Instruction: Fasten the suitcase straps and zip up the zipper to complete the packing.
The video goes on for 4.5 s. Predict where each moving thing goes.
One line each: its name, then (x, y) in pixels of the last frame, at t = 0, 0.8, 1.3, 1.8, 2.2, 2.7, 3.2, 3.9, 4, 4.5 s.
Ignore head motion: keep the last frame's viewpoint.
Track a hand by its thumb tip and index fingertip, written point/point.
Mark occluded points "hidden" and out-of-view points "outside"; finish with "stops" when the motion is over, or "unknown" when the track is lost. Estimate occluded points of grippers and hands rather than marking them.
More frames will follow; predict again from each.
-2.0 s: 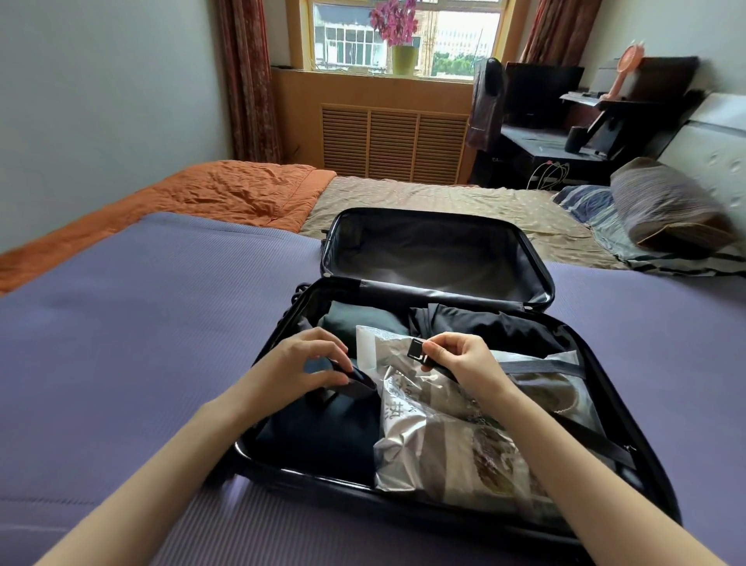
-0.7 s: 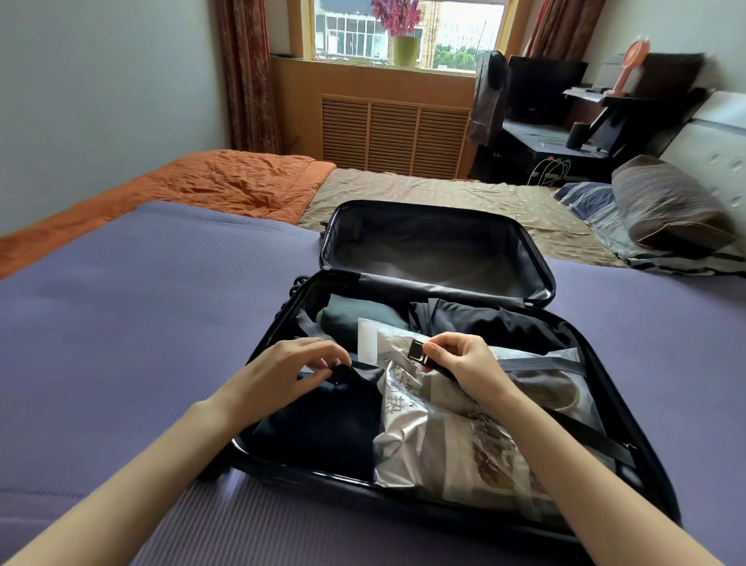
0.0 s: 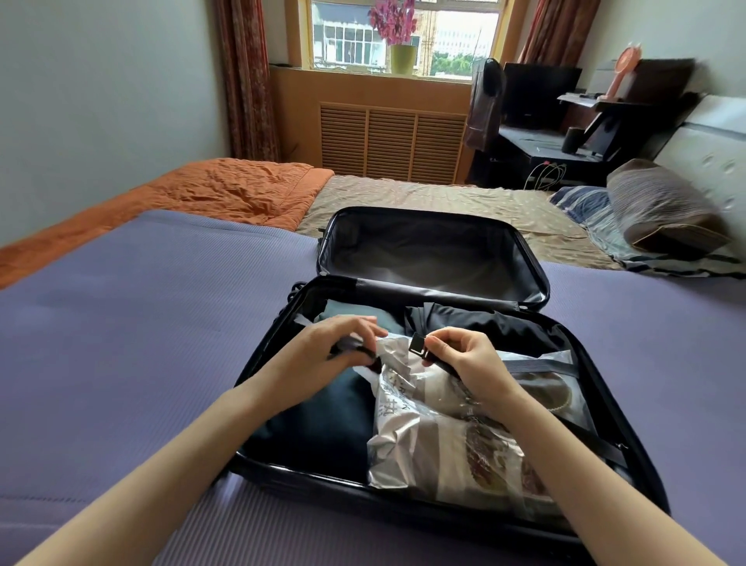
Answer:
gray strap with plug buckle: (357, 350) (416, 344) (419, 349) (420, 349) (420, 351) (397, 372) (394, 366) (404, 363) (405, 363) (408, 358)
gray strap with socket buckle: (423, 348) (448, 351) (448, 355) (449, 355) (447, 358) (444, 379) (440, 371) (444, 365) stops
left hand: (367, 358)/(371, 353) (425, 336)/(425, 333) (426, 339)/(426, 341) (432, 352)/(424, 340) (432, 368)/(427, 344) (401, 359)/(403, 349) (392, 337)/(396, 340) (413, 358)/(410, 351) (415, 357)/(408, 352) (409, 337)/(406, 344)
right hand: (425, 340)/(419, 347) (441, 339)/(438, 346) (439, 340)/(436, 352) (438, 339)/(440, 348) (434, 340)/(439, 349) (422, 395)/(422, 360) (412, 381)/(418, 352) (417, 376)/(423, 348) (418, 375)/(423, 346) (419, 372)/(427, 343)

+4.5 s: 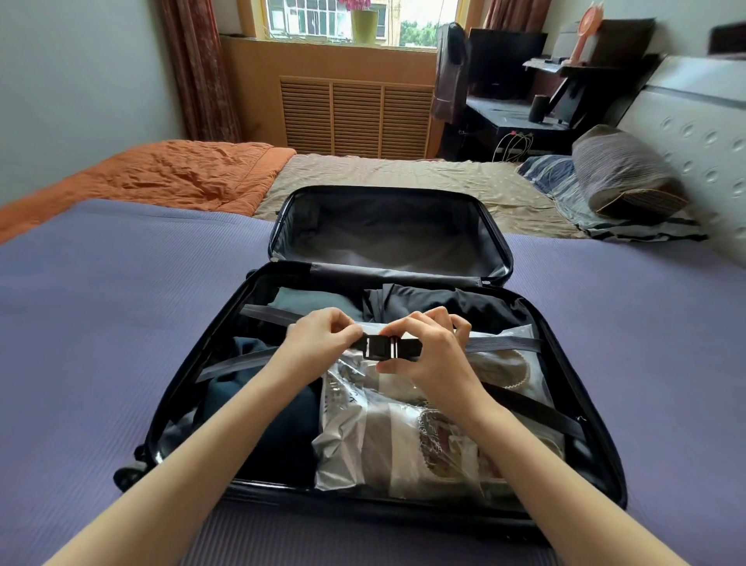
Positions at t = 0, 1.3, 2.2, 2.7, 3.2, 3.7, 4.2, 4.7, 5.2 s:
black hard-shell suitcase: (388, 350) (388, 350) (388, 350) (379, 312) (382, 310) (391, 268) (427, 224) (455, 216) (470, 208)
left hand: (360, 323)/(357, 331) (357, 332)/(356, 335) (388, 264)/(386, 249) (397, 268)/(396, 271) (396, 268)/(396, 272) (484, 165)/(453, 176) (555, 104)/(525, 118) (555, 116)/(547, 118) (582, 110)/(571, 110)
right hand: (370, 360)/(378, 329) (371, 359)/(379, 329) (483, 255)/(490, 247) (491, 256)/(503, 267) (505, 268)/(497, 260) (520, 249)/(521, 230) (527, 249)/(536, 226) (604, 127)/(582, 133) (565, 65)/(561, 49)

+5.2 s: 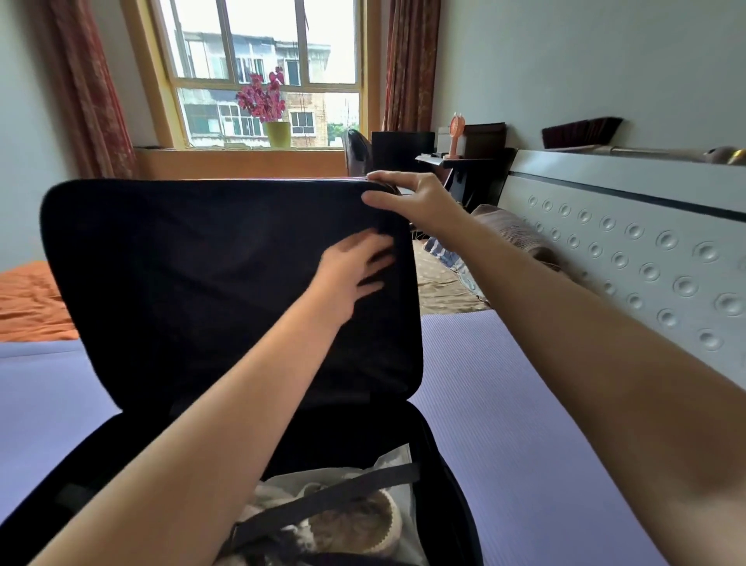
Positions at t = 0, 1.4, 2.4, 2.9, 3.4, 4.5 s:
black hard-shell suitcase: (245, 373) (182, 448) outside outside outside (216, 558)
left hand: (388, 236)/(386, 232) (328, 336)/(354, 221) outside/(358, 467) outside outside outside
right hand: (366, 198)/(368, 181) (449, 343)/(441, 270) outside outside outside outside

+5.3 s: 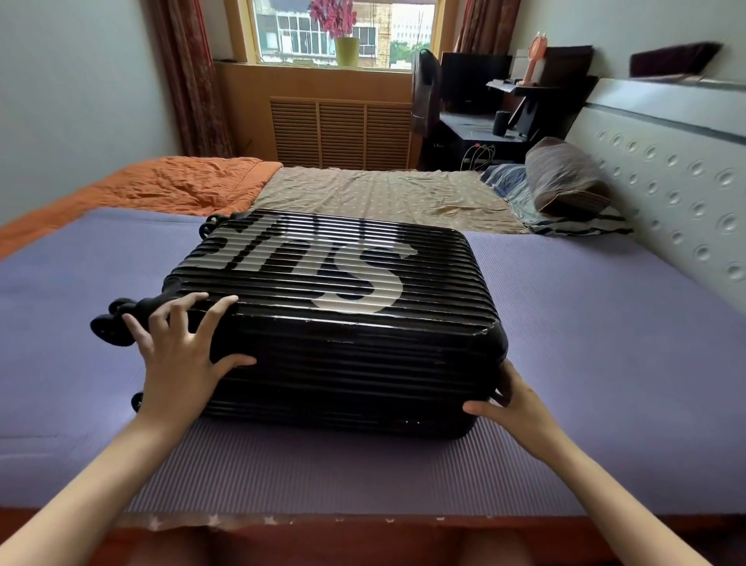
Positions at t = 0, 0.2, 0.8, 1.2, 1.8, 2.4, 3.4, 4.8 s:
black hard-shell suitcase: (332, 321) (332, 321) (322, 317) (320, 317) (340, 301) (349, 283) (360, 283) (357, 307)
left hand: (256, 356)/(232, 301) (252, 358)/(234, 301) (306, 349)/(273, 297) (323, 347)/(298, 301) (447, 227)/(436, 212) (439, 222)/(416, 234) (438, 205)/(417, 238) (487, 250)/(455, 221)
right hand: (466, 409)/(476, 351) (469, 408)/(479, 352) (451, 377)/(497, 294) (444, 364)/(458, 306) (463, 220)/(454, 219) (444, 251)/(426, 244) (428, 264)/(425, 269) (484, 315)/(476, 317)

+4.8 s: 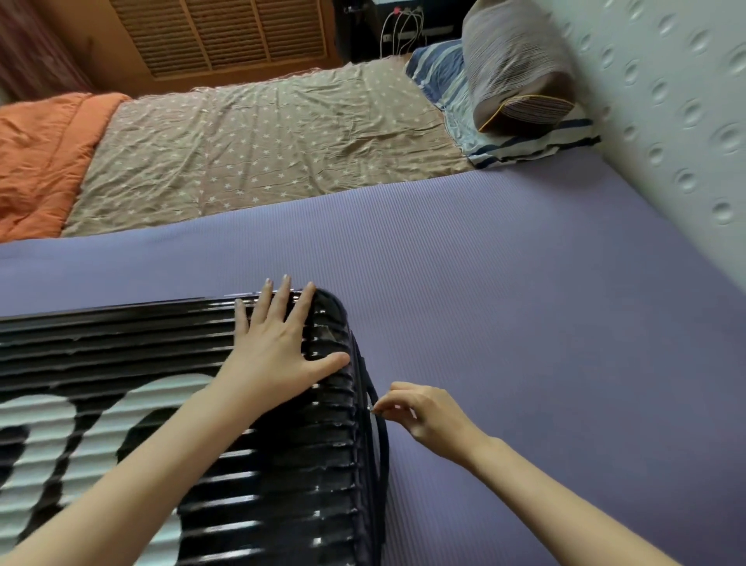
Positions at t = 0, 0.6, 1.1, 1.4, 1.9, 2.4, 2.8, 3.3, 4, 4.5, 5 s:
black hard-shell suitcase: (192, 438) (176, 474) outside outside outside outside (125, 538) (113, 558) outside outside outside
left hand: (355, 350)/(312, 275) (347, 528)/(365, 428) outside outside outside outside outside outside outside outside outside
right hand: (379, 410)/(370, 410) (389, 529)/(385, 522) outside outside outside outside outside outside outside outside outside

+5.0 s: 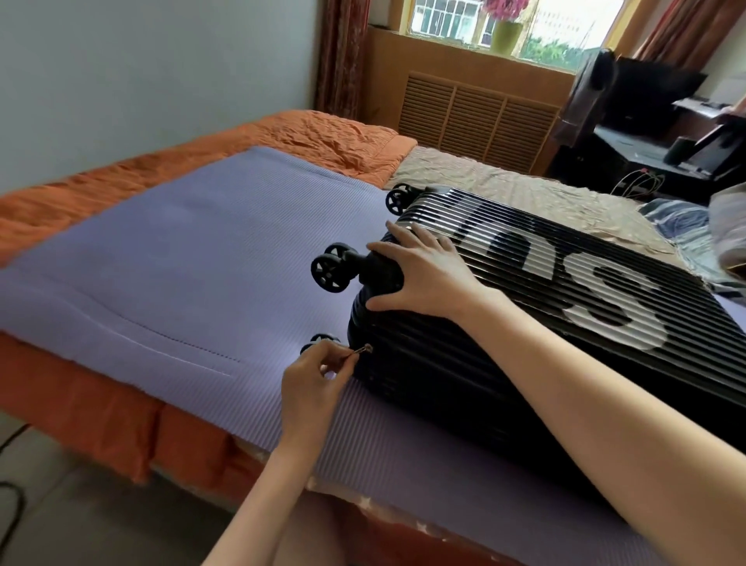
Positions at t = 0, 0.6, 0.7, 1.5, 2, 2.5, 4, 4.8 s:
black hard-shell suitcase: (548, 338) (497, 329) (487, 327) (470, 312) (462, 284) (468, 243) (487, 191) (490, 212)
left hand: (358, 357)/(355, 359) (334, 319)/(327, 322) (334, 318)/(327, 320) (343, 289)/(339, 287) (369, 263)/(361, 263) (376, 250)/(370, 253) (411, 219)/(422, 216) (421, 236)/(429, 238)
right hand: (365, 303)/(368, 236) (362, 302)/(365, 248) (361, 302)/(365, 248) (356, 246)/(388, 208) (379, 219)/(393, 196) (385, 220)/(398, 190) (439, 171)/(450, 171) (436, 174)/(441, 172)

